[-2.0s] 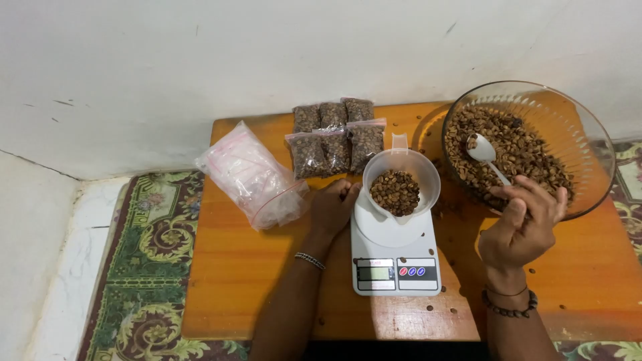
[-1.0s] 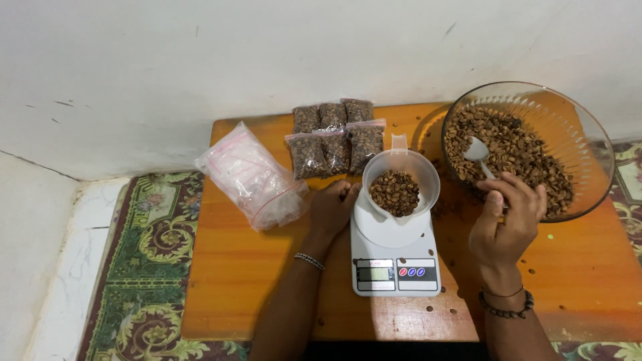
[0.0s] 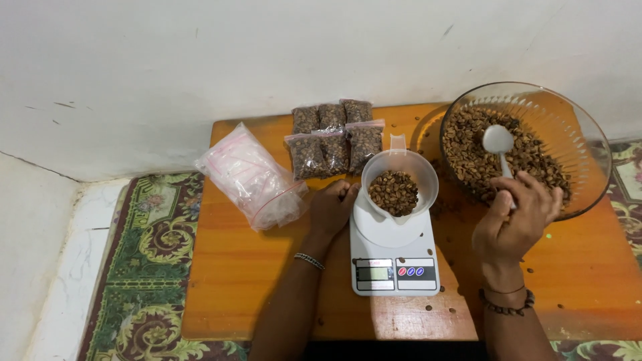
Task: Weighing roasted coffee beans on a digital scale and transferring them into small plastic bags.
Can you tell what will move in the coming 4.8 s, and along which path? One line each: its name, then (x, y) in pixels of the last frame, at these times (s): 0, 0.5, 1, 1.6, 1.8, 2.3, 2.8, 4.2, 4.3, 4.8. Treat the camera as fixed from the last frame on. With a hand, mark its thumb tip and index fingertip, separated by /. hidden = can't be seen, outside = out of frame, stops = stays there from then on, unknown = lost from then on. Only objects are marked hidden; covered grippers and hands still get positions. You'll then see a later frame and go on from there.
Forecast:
metal spoon: (506, 168) (489, 175) (479, 189) (509, 170) (494, 174) (474, 194) (489, 170) (492, 174) (493, 174) (457, 198)
right hand: (508, 189)/(493, 181) (502, 189)/(485, 185) (516, 224)/(491, 212) (505, 185)/(496, 176) (500, 186)/(488, 181) (509, 233)/(484, 222) (493, 188)/(482, 180) (507, 186)/(497, 179) (513, 190)/(502, 181) (491, 236)/(471, 225)

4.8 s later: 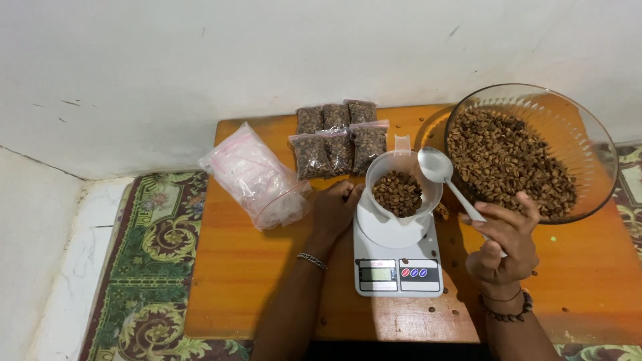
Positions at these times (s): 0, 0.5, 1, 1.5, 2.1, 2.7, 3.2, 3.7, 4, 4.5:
metal spoon: (461, 199) (502, 173) (497, 178) (496, 176) (495, 177) (490, 189) (518, 127) (516, 112) (528, 114) (538, 114)
right hand: (496, 237)/(475, 225) (505, 185)/(495, 179) (524, 203)/(509, 190) (514, 207)/(499, 196) (510, 190)/(495, 185) (533, 223)/(505, 218) (527, 107)/(528, 111) (515, 102)/(505, 115) (537, 95)/(516, 119) (561, 89)/(533, 110)

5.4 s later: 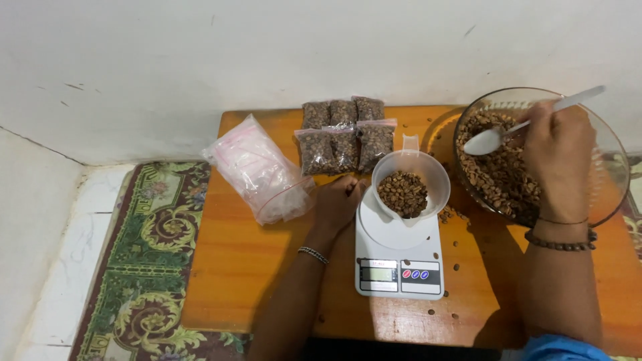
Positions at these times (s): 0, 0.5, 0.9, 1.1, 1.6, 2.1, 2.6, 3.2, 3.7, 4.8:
metal spoon: (528, 123) (538, 123) (491, 137) (527, 120) (526, 126) (510, 128) (514, 127) (497, 139) (511, 130) (518, 125)
left hand: (360, 186)/(353, 196) (364, 186)/(353, 199) (363, 185)/(353, 200) (363, 186)/(353, 198) (363, 185)/(355, 199) (363, 186)/(354, 198) (363, 186)/(357, 197) (364, 187)/(355, 199) (364, 187)/(355, 199) (348, 180)/(345, 196)
right hand: (541, 103)/(520, 121) (556, 108)/(529, 125) (505, 115)/(486, 133) (538, 99)/(521, 115) (541, 105)/(518, 133) (527, 106)/(504, 125) (522, 112)/(516, 131) (512, 116)/(491, 135) (516, 115)/(505, 133) (523, 108)/(521, 124)

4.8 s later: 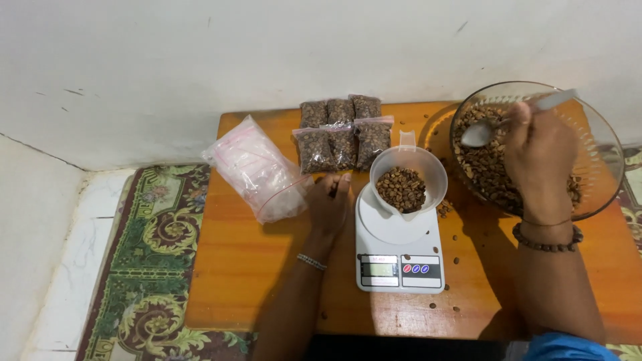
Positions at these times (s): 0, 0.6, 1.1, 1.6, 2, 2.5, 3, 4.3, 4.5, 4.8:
metal spoon: (512, 119) (528, 124) (424, 170) (463, 149) (528, 129) (527, 128) (521, 125) (519, 123) (522, 128) (531, 126)
small clear zip bag: hidden hidden hidden (280, 205) (282, 203) (282, 205) (277, 214) (289, 215) (312, 210) (343, 190)
left hand: (345, 178)/(343, 194) (302, 224)/(290, 217) (293, 217)/(277, 199) (285, 214)/(282, 210) (292, 219)/(288, 207) (286, 215)/(284, 211) (277, 231)/(277, 225) (273, 210)/(270, 205) (290, 193)/(293, 187) (312, 160)/(312, 153)
right hand: (517, 102)/(515, 118) (549, 106)/(525, 120) (416, 172)/(423, 174) (463, 136)/(458, 148) (543, 107)/(536, 128) (543, 109)/(522, 130) (539, 97)/(521, 117) (537, 101)/(520, 121) (536, 108)/(523, 122) (546, 109)/(526, 128)

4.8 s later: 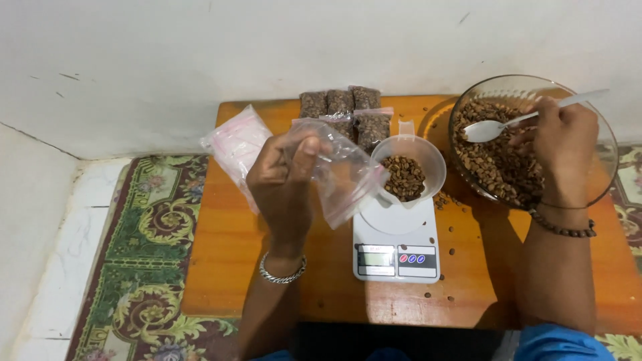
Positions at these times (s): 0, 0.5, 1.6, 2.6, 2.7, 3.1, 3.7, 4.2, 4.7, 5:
metal spoon: (529, 116) (517, 118) (512, 124) (512, 124) (512, 124) (512, 124) (512, 124) hidden hidden hidden
clear plastic measuring cup: (408, 170) (408, 170) (408, 170) (408, 170) (408, 170) (408, 170) (409, 141) (456, 98) (454, 110) (453, 110)
small clear zip bag: (343, 172) (363, 141) (393, 146) (416, 149) (431, 147) (393, 128) (361, 127) (408, 178) (424, 183) (429, 185)
left hand: (313, 142)/(313, 136) (335, 119)/(330, 105) (375, 121)/(375, 109) (405, 152)/(408, 149) (417, 169)/(415, 167) (386, 145)/(379, 143) (355, 140)/(352, 138) (395, 187)/(393, 185) (410, 185)/(408, 184) (413, 186)/(411, 183)
right hand: (544, 101)/(524, 119) (529, 100)/(516, 108) (426, 158)/(414, 141) (431, 157)/(424, 152) (459, 128)/(453, 121) (449, 109)/(462, 103) (434, 134)/(421, 122) (497, 102)/(505, 70) (495, 118)/(496, 92) (496, 118)/(494, 96)

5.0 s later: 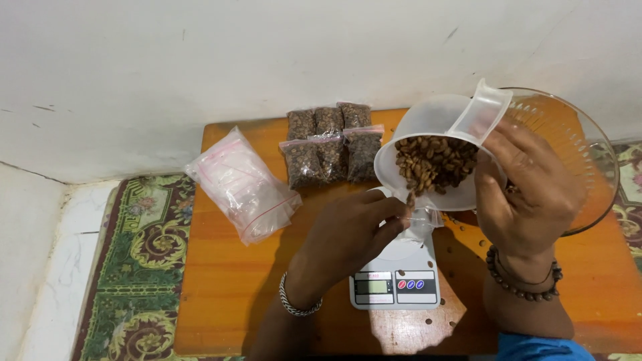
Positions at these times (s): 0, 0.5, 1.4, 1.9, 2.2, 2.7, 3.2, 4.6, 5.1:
clear plastic measuring cup: (439, 152) (441, 152) (443, 149) (451, 148) (448, 150) (447, 150) (457, 143) (398, 220) (398, 220)
small clear zip bag: (419, 221) (420, 221) (419, 226) (422, 219) (422, 216) (422, 215) (421, 203) (404, 193) (436, 178)
left hand: (402, 222)/(401, 216) (402, 226)/(401, 217) (407, 224)/(403, 220) (411, 225)/(405, 223) (415, 229)/(414, 222) (414, 231)/(413, 223) (413, 227)/(415, 220) (398, 219)/(394, 211) (394, 203)/(387, 179)
right hand: (486, 148)/(483, 127) (489, 151)/(486, 133) (495, 157)/(491, 140) (500, 158)/(502, 141) (500, 163)/(500, 149) (496, 165)/(491, 156) (503, 139)/(504, 107) (439, 199)/(427, 162) (472, 183)/(487, 170)

